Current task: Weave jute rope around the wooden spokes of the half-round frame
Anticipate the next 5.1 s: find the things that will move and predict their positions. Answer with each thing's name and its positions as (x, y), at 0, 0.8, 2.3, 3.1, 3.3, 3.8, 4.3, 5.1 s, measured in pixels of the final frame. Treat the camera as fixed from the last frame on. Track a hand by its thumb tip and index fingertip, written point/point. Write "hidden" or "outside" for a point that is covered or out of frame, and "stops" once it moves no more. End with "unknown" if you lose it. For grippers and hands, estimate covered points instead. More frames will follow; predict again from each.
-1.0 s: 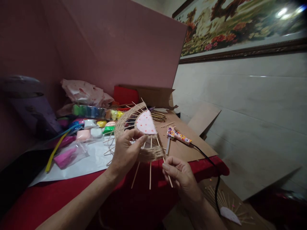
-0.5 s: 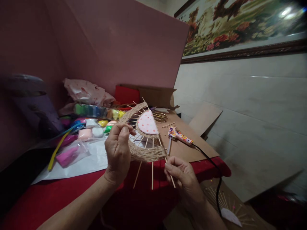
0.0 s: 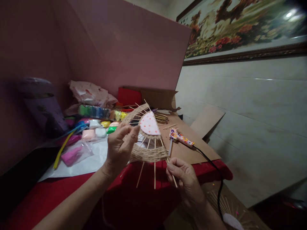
left hand: (140, 130)/(139, 141) (153, 158)/(153, 163) (164, 158)/(163, 161) (162, 156)/(160, 160) (161, 156)/(161, 160) (162, 157)/(162, 160) (162, 158)/(164, 162) (160, 158)/(170, 162)

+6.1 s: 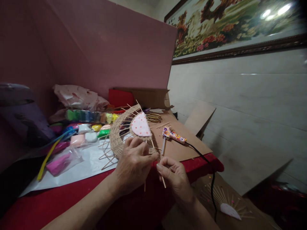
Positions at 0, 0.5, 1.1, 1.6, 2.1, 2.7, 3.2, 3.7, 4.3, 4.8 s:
left hand: (153, 156)/(161, 157) (151, 156)/(159, 155) (153, 159)/(161, 160) (154, 160)/(162, 163) (126, 135)/(131, 131) (123, 134)/(126, 130) (125, 135)/(128, 131) (127, 136)/(129, 132) (146, 148)/(148, 149) (163, 162)/(160, 163)
right hand: (157, 165)/(161, 172) (157, 165)/(160, 172) (157, 165)/(162, 172) (159, 165)/(162, 171) (159, 160)/(162, 169) (161, 166)/(163, 171) (161, 164)/(162, 167) (162, 161)/(160, 164) (170, 159)/(167, 157) (166, 163)/(167, 156)

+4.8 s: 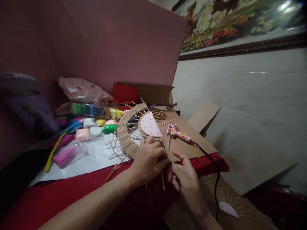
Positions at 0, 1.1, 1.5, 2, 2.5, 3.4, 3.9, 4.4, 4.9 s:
left hand: (169, 159)/(166, 160) (168, 157)/(170, 158) (166, 159)/(175, 161) (153, 139)/(151, 141) (140, 131)/(139, 139) (139, 129)/(141, 129) (134, 124)/(135, 129) (143, 128)/(142, 136) (144, 131)/(144, 138)
right hand: (172, 161)/(173, 153) (173, 161)/(171, 153) (179, 156)/(179, 143) (170, 126)/(171, 132) (171, 113)/(170, 118) (152, 127)/(149, 128) (149, 136)/(142, 130) stops

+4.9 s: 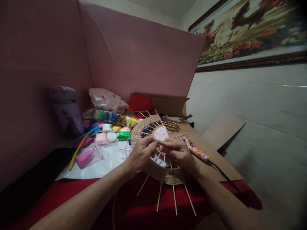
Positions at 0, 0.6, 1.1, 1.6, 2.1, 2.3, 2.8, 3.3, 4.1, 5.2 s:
left hand: (158, 142)/(158, 149) (126, 116)/(124, 127) (124, 124)/(124, 123) (121, 122)/(121, 123) (122, 122)/(123, 125) (124, 122)/(124, 127) (121, 123)/(125, 125) (144, 128)/(142, 129) (153, 135)/(156, 132) (152, 135)/(154, 135)
right hand: (164, 149)/(158, 142) (168, 140)/(170, 143) (170, 137)/(169, 141) (170, 138)/(170, 140) (179, 131)/(177, 139) (178, 135)/(179, 133) (178, 131)/(175, 136) (156, 123)/(159, 127) (154, 136)/(153, 137) (155, 137)/(154, 139)

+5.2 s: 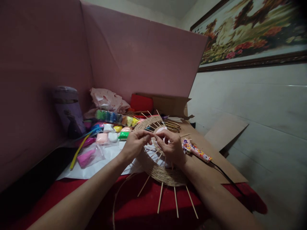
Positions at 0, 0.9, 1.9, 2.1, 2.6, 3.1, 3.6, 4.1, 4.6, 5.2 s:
left hand: (154, 135)/(155, 136) (154, 136)/(156, 136) (152, 133)/(151, 141) (153, 134)/(150, 141) (154, 137)/(149, 143) (154, 134)/(151, 143) (154, 135)/(153, 138) (147, 139)/(157, 130) (148, 138)/(159, 131) (145, 139)/(159, 131)
right hand: (156, 138)/(155, 139) (157, 137)/(155, 140) (157, 137)/(156, 136) (156, 139)/(153, 136) (157, 138)/(156, 140) (154, 140)/(155, 143) (160, 134)/(157, 138) (160, 130)/(157, 134) stops

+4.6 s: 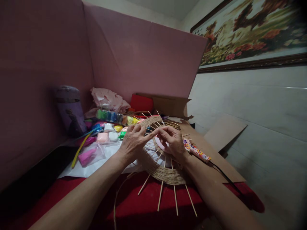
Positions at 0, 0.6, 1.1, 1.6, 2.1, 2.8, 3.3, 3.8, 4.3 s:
left hand: (148, 138)/(160, 130) (145, 139)/(159, 130) (147, 137)/(158, 133) (148, 138)/(159, 134) (153, 134)/(149, 137) (147, 128)/(144, 134) (151, 129)/(145, 137) (154, 134)/(151, 138) (155, 135)/(150, 139)
right hand: (160, 130)/(159, 132) (160, 130)/(160, 133) (159, 131)/(159, 135) (159, 131)/(159, 136) (160, 130)/(161, 135) (160, 131)/(161, 135) (158, 133)/(159, 135) (156, 136)/(157, 138) (156, 136)/(157, 138)

